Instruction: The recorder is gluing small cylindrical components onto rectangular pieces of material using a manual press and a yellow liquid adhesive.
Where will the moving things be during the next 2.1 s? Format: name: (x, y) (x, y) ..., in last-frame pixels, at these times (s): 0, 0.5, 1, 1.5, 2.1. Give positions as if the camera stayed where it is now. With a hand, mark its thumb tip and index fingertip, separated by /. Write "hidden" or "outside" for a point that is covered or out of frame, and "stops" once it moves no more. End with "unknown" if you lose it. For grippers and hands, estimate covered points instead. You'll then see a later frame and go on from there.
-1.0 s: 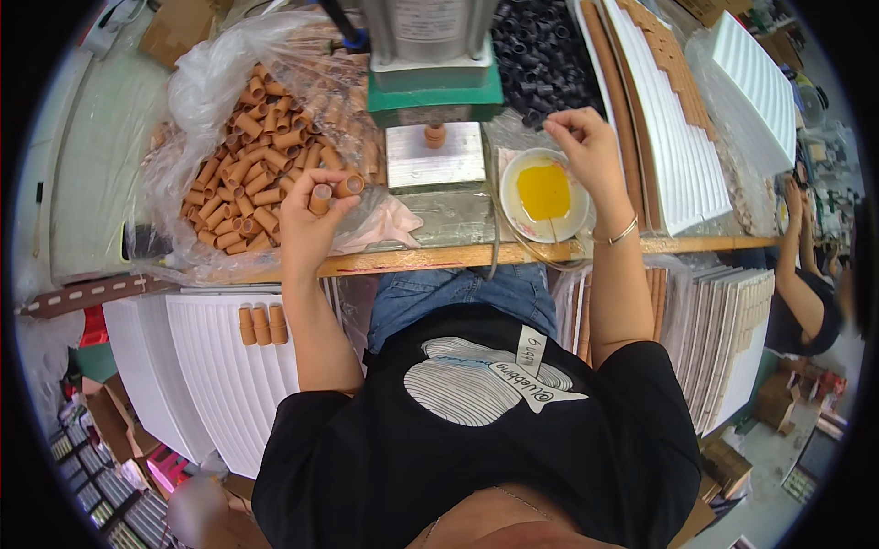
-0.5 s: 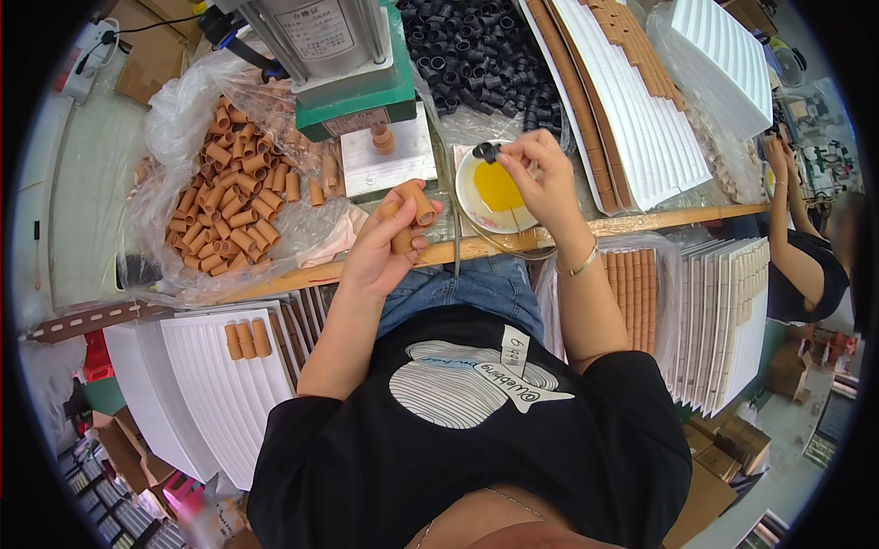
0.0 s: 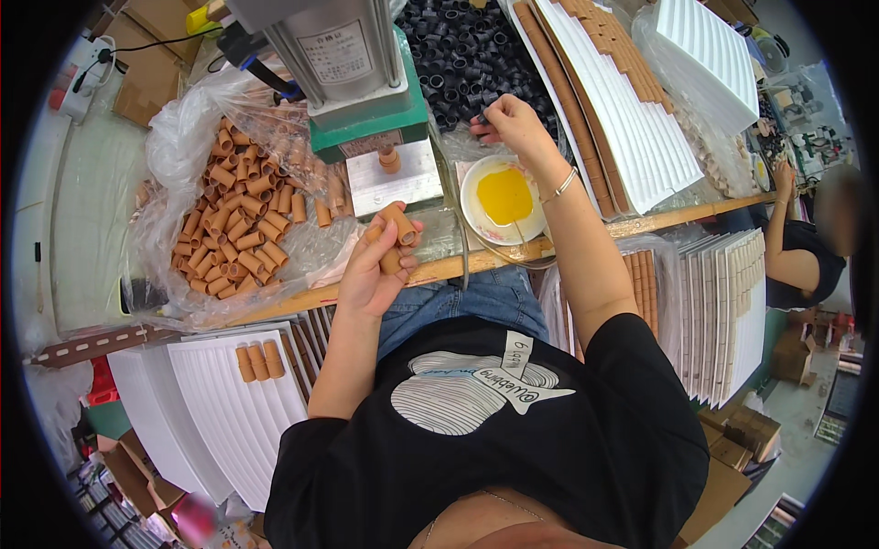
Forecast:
brown cork-look tube: (400, 224) (423, 205) (435, 190) (392, 204) (405, 171)
brown cork-look tube: (386, 254) (411, 240) (431, 224) (393, 235) (376, 192)
black plastic insert: (482, 121) (491, 189) (459, 176) (413, 198) (435, 169)
brown cylindrical cap: hidden hidden hidden (599, 50) (458, 176)
left hand: (386, 223)/(399, 206) (394, 199)/(415, 199) (424, 186)/(440, 184) (380, 202)/(393, 196) (402, 179)/(391, 164)
right hand: (486, 109)/(485, 115) (501, 198)/(502, 190) (470, 192)/(472, 182) (589, 51)/(604, 55) (461, 201)/(464, 145)

